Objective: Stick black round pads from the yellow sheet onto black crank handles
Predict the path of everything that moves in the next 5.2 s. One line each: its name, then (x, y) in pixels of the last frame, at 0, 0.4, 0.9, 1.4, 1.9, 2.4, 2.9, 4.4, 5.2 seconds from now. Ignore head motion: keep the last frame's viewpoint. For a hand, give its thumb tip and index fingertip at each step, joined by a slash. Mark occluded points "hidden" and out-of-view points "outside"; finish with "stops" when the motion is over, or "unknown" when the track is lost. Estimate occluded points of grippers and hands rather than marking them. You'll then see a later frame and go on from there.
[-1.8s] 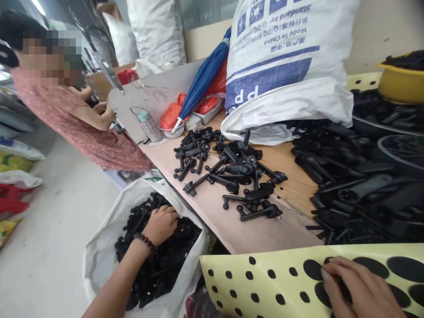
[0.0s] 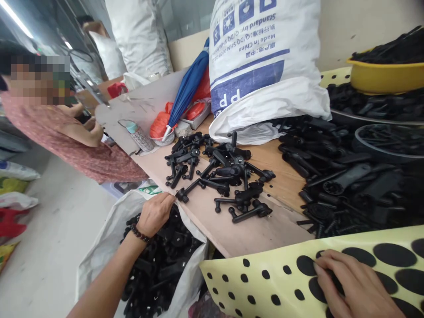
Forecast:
yellow sheet of black round pads: (311, 276) (321, 274) (335, 273) (341, 273) (342, 273) (349, 277) stops
black crank handle: (252, 212) (252, 212) (252, 212) (252, 212) (252, 201) (273, 235) (286, 241) (290, 244) (291, 246)
black round pad: (307, 265) (307, 265) (307, 265) (305, 255) (300, 269) (301, 260) (303, 249) (298, 249) (299, 251)
left hand: (169, 201)/(174, 205) (175, 210)/(179, 216) (290, 273)/(297, 269) (291, 262)/(305, 259) (256, 212)/(263, 205) (287, 251)/(286, 227) (292, 253)/(303, 240) (289, 254)/(300, 238) (281, 257)/(301, 240)

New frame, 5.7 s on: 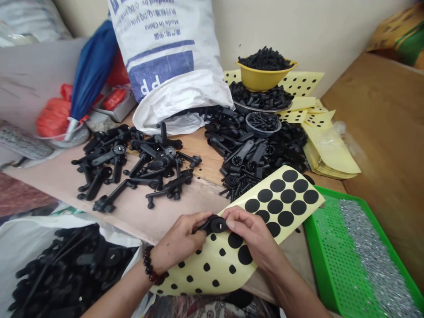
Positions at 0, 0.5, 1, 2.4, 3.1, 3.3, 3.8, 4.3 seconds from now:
yellow sheet of black round pads: (242, 231) (242, 231) (242, 231) (238, 242) (231, 235) (231, 234) (239, 230) (239, 230)
black crank handle: (178, 180) (178, 180) (178, 180) (178, 180) (178, 180) (178, 180) (174, 181) (193, 191)
left hand: (203, 238)/(221, 217) (213, 235)/(222, 224) (219, 224)/(220, 226) (237, 273)/(233, 261) (235, 256)/(236, 243) (233, 255)/(235, 246) (172, 202)/(178, 189) (188, 196)/(193, 194)
right hand: (226, 222)/(229, 229) (226, 223)/(228, 229) (223, 224)/(227, 233) (244, 260)/(240, 248) (246, 236)/(242, 243) (244, 241)/(245, 252) unknown

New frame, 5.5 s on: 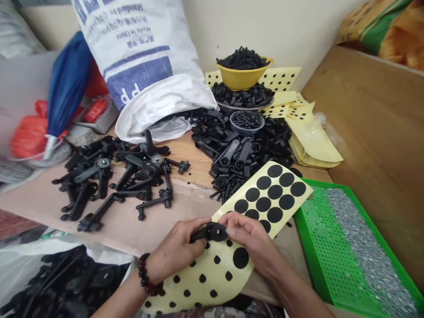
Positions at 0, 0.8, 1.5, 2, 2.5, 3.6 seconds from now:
yellow sheet of black round pads: (232, 234) (232, 234) (232, 234) (232, 234) (232, 234) (225, 240)
black crank handle: (207, 232) (209, 232) (208, 234) (205, 235) (219, 251) hidden
black round pad: (217, 232) (217, 233) (216, 233) (213, 236) (222, 258) hidden
left hand: (201, 244)/(218, 222) (201, 243)/(220, 225) (212, 238)/(218, 226) (208, 236)/(216, 227) (211, 264)/(219, 244) (232, 275)/(240, 269)
right hand: (227, 230)/(234, 237) (226, 231)/(233, 238) (223, 232)/(230, 240) (225, 229)/(218, 234) (224, 252)/(215, 240) (253, 253)/(244, 258)

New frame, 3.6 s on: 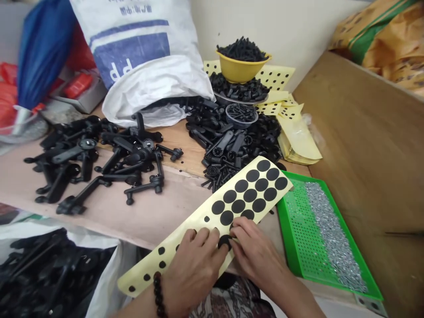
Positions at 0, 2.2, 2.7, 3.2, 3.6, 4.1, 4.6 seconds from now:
yellow sheet of black round pads: (212, 225) (185, 225) stops
black crank handle: (144, 187) (134, 191) (173, 217) (176, 229) (179, 217) stops
black round pad: (225, 242) hidden (203, 221) (194, 226) (189, 215) stops
left hand: (217, 257)/(225, 252) (131, 197)/(140, 199) (159, 231)/(164, 223) (179, 242)/(183, 223) (178, 227)/(193, 208) (176, 228)/(191, 208) (177, 225)/(191, 209)

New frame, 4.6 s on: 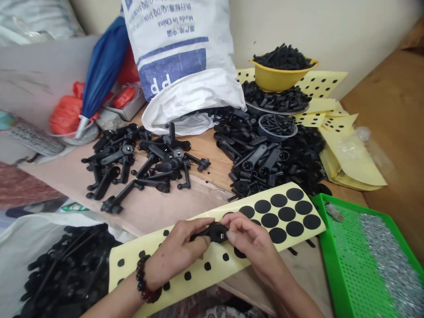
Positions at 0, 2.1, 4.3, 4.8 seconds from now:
yellow sheet of black round pads: (222, 245) (220, 253) (221, 245) (221, 245)
black crank handle: (197, 161) (197, 161) (214, 182) (216, 178)
black crank handle: (186, 175) (186, 175) hidden (189, 226)
left hand: (209, 239)/(221, 223) (145, 261)/(162, 246) (207, 187)/(216, 183) (210, 185)/(215, 178)
right hand: (226, 232)/(234, 241) (246, 237)/(237, 230) unknown

